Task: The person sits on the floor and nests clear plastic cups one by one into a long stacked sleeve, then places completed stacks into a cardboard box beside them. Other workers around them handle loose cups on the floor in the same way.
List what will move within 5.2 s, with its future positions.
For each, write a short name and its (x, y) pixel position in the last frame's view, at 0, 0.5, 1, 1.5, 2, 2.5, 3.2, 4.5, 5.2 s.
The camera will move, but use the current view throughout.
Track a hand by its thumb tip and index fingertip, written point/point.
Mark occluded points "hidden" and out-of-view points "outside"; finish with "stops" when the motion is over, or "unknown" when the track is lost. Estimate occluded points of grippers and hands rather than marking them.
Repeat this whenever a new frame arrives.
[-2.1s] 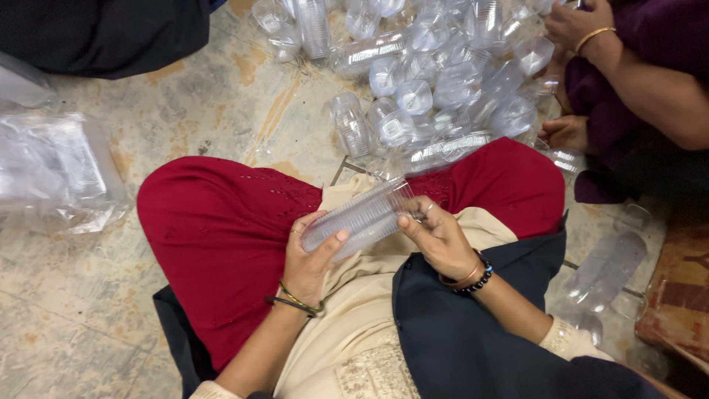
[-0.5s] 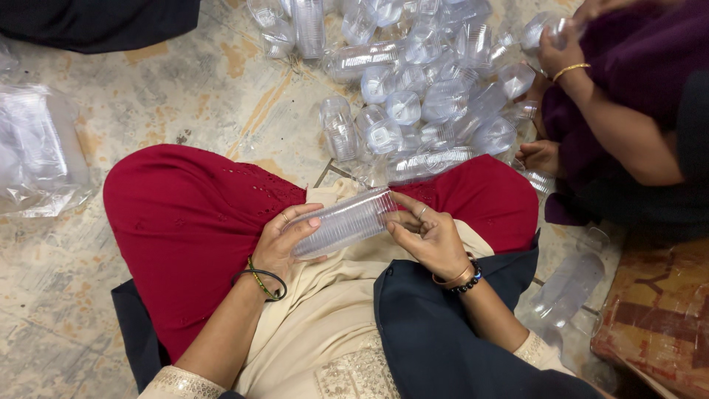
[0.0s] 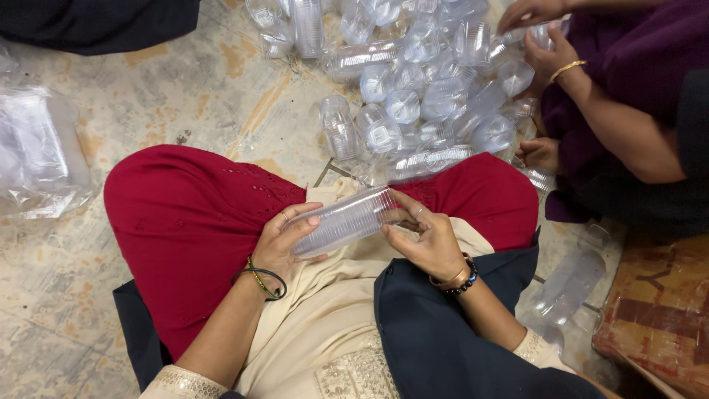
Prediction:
right hand: (387, 230)/(392, 190) (383, 231)/(393, 188) (380, 230)/(393, 185) (376, 229)/(394, 183) (368, 232)/(393, 181) (362, 234)/(391, 181) (354, 237)/(390, 175) (346, 241)/(376, 181) (342, 242)/(369, 183)

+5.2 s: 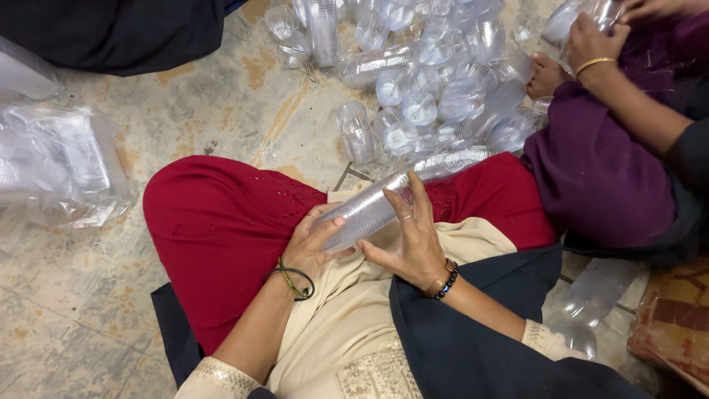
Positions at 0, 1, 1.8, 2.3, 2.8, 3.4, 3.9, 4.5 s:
long stack of clear plastic cups: (363, 212) (274, 277) (145, 289) (46, 298) stops
stack of clear plastic cups: (356, 132) (356, 132) (351, 126) (351, 217) (377, 189) (359, 171) (359, 199) (327, 150)
left hand: (338, 219)/(342, 207) (316, 259)/(268, 200) (120, 193)/(51, 203) (345, 219)/(344, 174) (361, 190)/(363, 176) (363, 182)/(352, 151) (374, 225)/(356, 174) (319, 128)/(320, 122)
right hand: (363, 245)/(388, 187) (314, 234)/(302, 212) (339, 146)/(334, 108) (361, 257)/(330, 202) (399, 156)/(391, 154) (399, 166)/(398, 137) (378, 198)/(362, 176) (382, 143)/(397, 113)

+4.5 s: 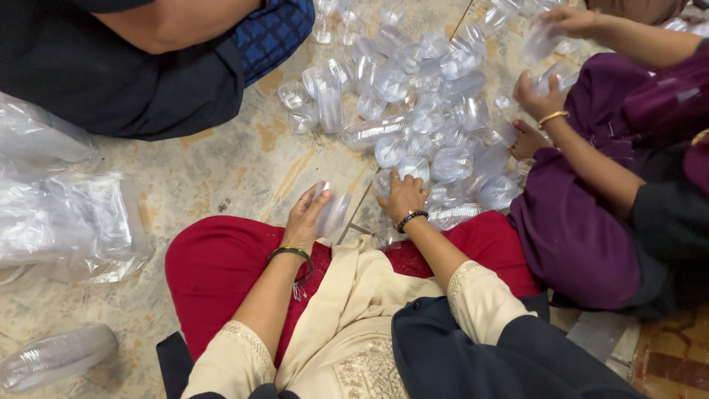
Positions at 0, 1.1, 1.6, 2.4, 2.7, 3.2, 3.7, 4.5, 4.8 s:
stack of clear plastic cups: (330, 212) (345, 231) (344, 231) (343, 234) (343, 236) (373, 286) (375, 312) (340, 301) (347, 303)
short stack of clear plastic cups: (390, 185) (391, 195) (392, 222) (391, 212) (390, 213) (398, 257) hidden hidden hidden
clear plastic cup: hidden hidden hidden hidden hidden (413, 214) (413, 214) (384, 232) (394, 217)
left hand: (324, 193)/(324, 184) (348, 218)/(341, 200) (345, 218)/(337, 199) (345, 220)/(337, 201) (343, 223)/(339, 202) (375, 287)/(369, 252) (374, 308)/(366, 274) (329, 274)/(332, 246) (343, 281)/(345, 251)
right hand: (380, 200)/(393, 173) (377, 204)/(388, 183) (377, 207)/(384, 204) (382, 230)/(379, 220) (379, 222)/(383, 208) (406, 268)/(407, 267) (389, 306)/(390, 293) (372, 241)/(382, 231) (384, 230)/(389, 226)

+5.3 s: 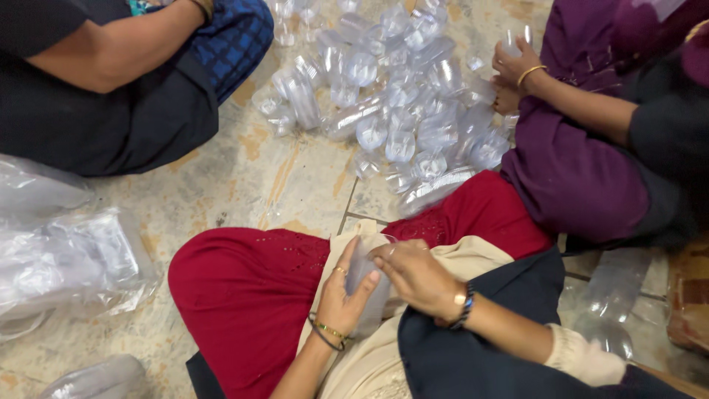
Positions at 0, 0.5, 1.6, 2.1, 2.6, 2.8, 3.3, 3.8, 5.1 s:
stack of clear plastic cups: (367, 285) (357, 280) (386, 282) (388, 276) (371, 273) (374, 275) (391, 277) (387, 279) (360, 292)
clear plastic cup: (400, 180) (399, 186) (403, 246) hidden hidden hidden hidden hidden hidden
left hand: (376, 273)/(354, 236) (344, 250)/(337, 229) (390, 323)/(357, 282) (390, 315)/(356, 266) (351, 288)/(346, 272) (356, 287)/(349, 276) (415, 298)/(385, 251) (413, 304)/(382, 253) (377, 299)/(352, 257)
right hand: (376, 260)/(371, 255) (393, 192)/(396, 181) (418, 253)/(419, 261) (444, 278)/(429, 262) (434, 259)/(413, 260) (427, 270)/(412, 264) (416, 291)/(401, 287) (423, 281)/(410, 281) (389, 277)/(395, 291)

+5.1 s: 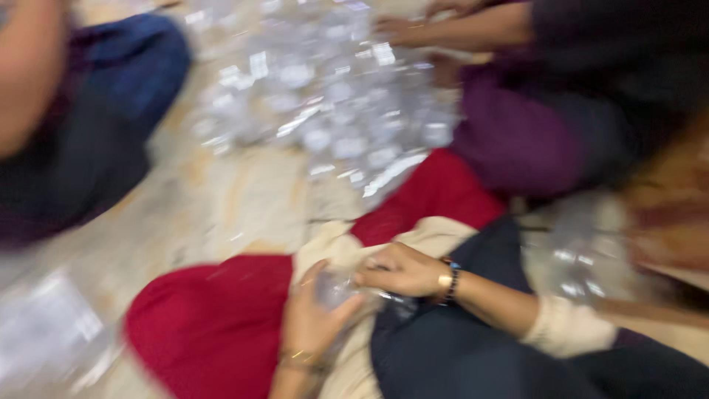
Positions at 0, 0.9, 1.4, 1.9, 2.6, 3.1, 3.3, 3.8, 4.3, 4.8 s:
stack of clear plastic cups: (338, 297) (343, 297) (337, 293) (329, 281) stops
clear plastic cup: (393, 299) (493, 235) (537, 207) (558, 241) (545, 243) (531, 243) (530, 243) (532, 242) (538, 245) (538, 245)
left hand: (357, 299)/(324, 263) (349, 275)/(319, 233) (352, 263)/(354, 241) (329, 253)/(338, 240) (329, 246)/(339, 236) stops
right hand: (362, 276)/(372, 288) (340, 253)/(339, 243) (502, 229)/(496, 226) (549, 249)/(542, 242) (532, 247)/(550, 245) (521, 252)/(534, 249) (519, 255)/(535, 244) (524, 256)/(551, 236) (523, 248)/(560, 230) (556, 237)/(599, 210)

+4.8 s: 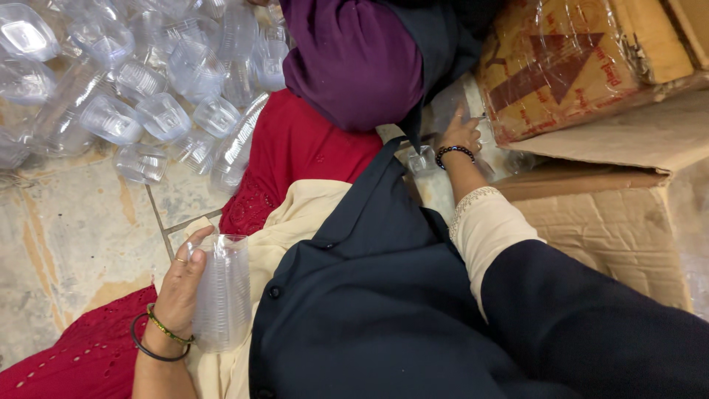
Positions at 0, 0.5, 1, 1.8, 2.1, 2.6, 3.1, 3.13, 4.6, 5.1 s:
stack of clear plastic cups: (222, 293) (224, 291) (226, 289) (242, 282) (242, 282) (248, 274) (219, 281) (219, 281) (228, 313) (237, 325)
clear plastic cup: (141, 164) (141, 164) (141, 164) (141, 164) (141, 164) (141, 164) (131, 167) (133, 165) (175, 219) (175, 219)
left hand: (201, 251)/(213, 230) (204, 249)/(216, 229) (210, 247)/(220, 227) (231, 239)/(237, 221) (232, 240)/(234, 220) (229, 235)/(230, 214) (185, 251)/(193, 228) (184, 251)/(192, 228) (220, 277)/(204, 255) (214, 296)/(197, 271)
right hand: (437, 139)/(464, 99) (434, 123)/(459, 87) (409, 153)/(422, 135) (320, 167)/(324, 153) (188, 168)/(146, 136) (188, 133)/(166, 119) (143, 178)/(124, 143) (145, 184)/(121, 148) (227, 259)/(220, 255) (238, 286)/(244, 278)

